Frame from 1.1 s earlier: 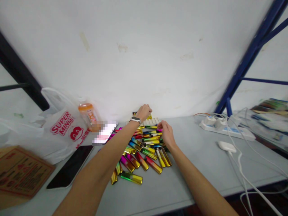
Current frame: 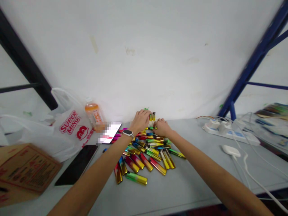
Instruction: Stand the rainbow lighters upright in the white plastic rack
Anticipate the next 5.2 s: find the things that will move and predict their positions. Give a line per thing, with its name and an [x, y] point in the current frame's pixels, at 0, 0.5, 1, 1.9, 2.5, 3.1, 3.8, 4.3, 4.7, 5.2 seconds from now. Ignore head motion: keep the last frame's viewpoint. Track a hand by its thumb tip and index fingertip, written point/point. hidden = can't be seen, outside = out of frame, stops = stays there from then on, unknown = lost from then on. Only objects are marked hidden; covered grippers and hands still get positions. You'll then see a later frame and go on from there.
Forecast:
green and gold lighter: [156, 127] [149, 126] [145, 130] [150, 135] [148, 134] [152, 125] [158, 114] [157, 116] stops
left hand: [148, 118]/[153, 114] [133, 131]/[137, 129] [134, 134]/[137, 133] [136, 136]/[140, 135] [140, 134]/[142, 132] [154, 127]/[154, 124] [159, 115]/[160, 114] [159, 114]/[160, 115] [156, 115]/[159, 115] [153, 117]/[157, 114]
right hand: [154, 130]/[154, 128] [149, 129]/[150, 128] [140, 131]/[142, 137] [142, 135]/[147, 145] [141, 134]/[142, 138] [157, 127]/[153, 127] [171, 123]/[165, 125] [170, 123]/[166, 127] [165, 128]/[163, 127] [162, 131]/[161, 129]

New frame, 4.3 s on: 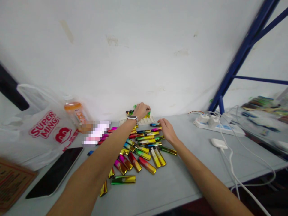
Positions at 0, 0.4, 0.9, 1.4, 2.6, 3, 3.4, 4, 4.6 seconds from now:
blue and gold lighter: [155, 125] [155, 125] [152, 126] [135, 123] [130, 137] [130, 135] [124, 134] [118, 115] [122, 117]
left hand: [150, 111]/[151, 111] [147, 112]/[150, 112] [143, 114]/[147, 111] [122, 126]/[126, 124] [125, 133]/[128, 134] [125, 134]/[128, 134] [127, 135]/[129, 131] [119, 115]/[120, 113] [123, 114]/[124, 115]
right hand: [161, 120]/[157, 124] [156, 125]/[155, 123] [153, 129]/[153, 126] [130, 125]/[131, 126] [125, 133]/[124, 141] [125, 133]/[124, 140] [128, 130]/[126, 136] [132, 126]/[133, 126] [138, 123]/[138, 124]

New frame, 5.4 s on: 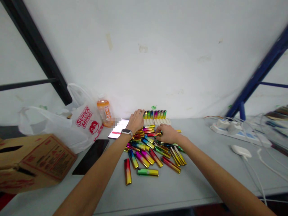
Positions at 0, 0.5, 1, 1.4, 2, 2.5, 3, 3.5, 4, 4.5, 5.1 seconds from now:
yellow-gold rainbow lighter: [158, 134] [151, 124] [152, 131] [154, 133] [154, 133] [151, 132] [145, 119] [146, 114] [146, 115] stops
left hand: [142, 118]/[145, 111] [146, 128]/[149, 125] [151, 131]/[154, 129] [155, 134]/[157, 130] [155, 135]/[157, 130] [154, 135]/[156, 129] [147, 120]/[146, 117] [148, 114]/[149, 113] [148, 112]/[148, 114] [147, 111]/[146, 113] [146, 114]/[147, 115]
right hand: [157, 137]/[156, 134] [149, 125]/[151, 124] [154, 126]/[153, 131] [156, 128]/[154, 135] [155, 128]/[154, 135] [155, 128]/[152, 133] [159, 123]/[158, 122] [165, 120]/[162, 124] [166, 119]/[164, 124] [156, 129]/[155, 130] [153, 136]/[153, 135]

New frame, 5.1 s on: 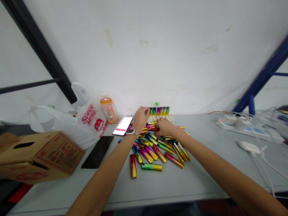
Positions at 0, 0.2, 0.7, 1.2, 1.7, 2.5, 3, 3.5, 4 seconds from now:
red and gold lighter: [157, 128] [156, 122] [167, 129] [167, 133] [168, 132] [162, 125] [157, 127] [155, 125] [152, 113]
left hand: [149, 111]/[150, 112] [145, 117]/[146, 118] [151, 125]/[152, 128] [154, 127]/[155, 130] [154, 128]/[155, 131] [154, 128]/[155, 131] [156, 130]/[154, 126] [155, 128]/[159, 127] [151, 127]/[151, 127]
right hand: [156, 133]/[156, 131] [154, 124]/[155, 125] [160, 123]/[162, 131] [158, 127]/[161, 136] [160, 127]/[161, 135] [157, 123]/[158, 127] [158, 117]/[159, 121] [157, 122]/[156, 117] [153, 112]/[153, 110]

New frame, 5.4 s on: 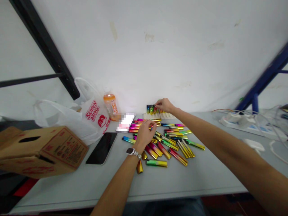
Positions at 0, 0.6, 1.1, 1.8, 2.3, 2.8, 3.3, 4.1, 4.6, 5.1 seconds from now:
blue and gold lighter: [166, 125] [166, 125] [166, 125] [167, 123] [168, 127] [167, 127] [168, 123] [158, 109] stops
right hand: [156, 107]/[155, 107] [157, 110]/[155, 105] [166, 128]/[166, 125] [165, 113]/[164, 126] [167, 117]/[164, 130] [163, 120]/[162, 130] [167, 114]/[161, 117] [158, 109]/[158, 108] [157, 109]/[157, 105] [159, 128]/[156, 124]

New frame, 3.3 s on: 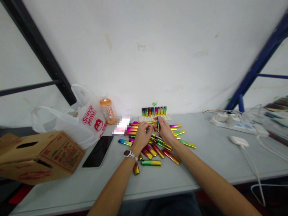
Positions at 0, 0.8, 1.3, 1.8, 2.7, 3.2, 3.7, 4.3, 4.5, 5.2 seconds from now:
blue and gold lighter: [158, 125] [152, 112] stops
red and gold lighter: hidden hidden hidden [150, 126] [148, 123] [147, 128] [148, 128] [151, 128] [158, 125] [156, 112]
left hand: [152, 126]/[154, 130] [152, 127]/[154, 130] [152, 127]/[153, 130] [146, 126]/[147, 129] [152, 121]/[153, 125] [151, 124]/[150, 132] [154, 123]/[152, 132] [154, 125]/[157, 130] [157, 127]/[160, 125] [153, 126]/[154, 126]
right hand: [159, 117]/[155, 119] [152, 111]/[152, 111] [152, 111]/[152, 108] [153, 130]/[151, 126] [152, 130]/[153, 132] [155, 127]/[157, 136] [155, 126]/[157, 137] [154, 127]/[157, 130] [155, 126]/[157, 129] [158, 111]/[157, 111]

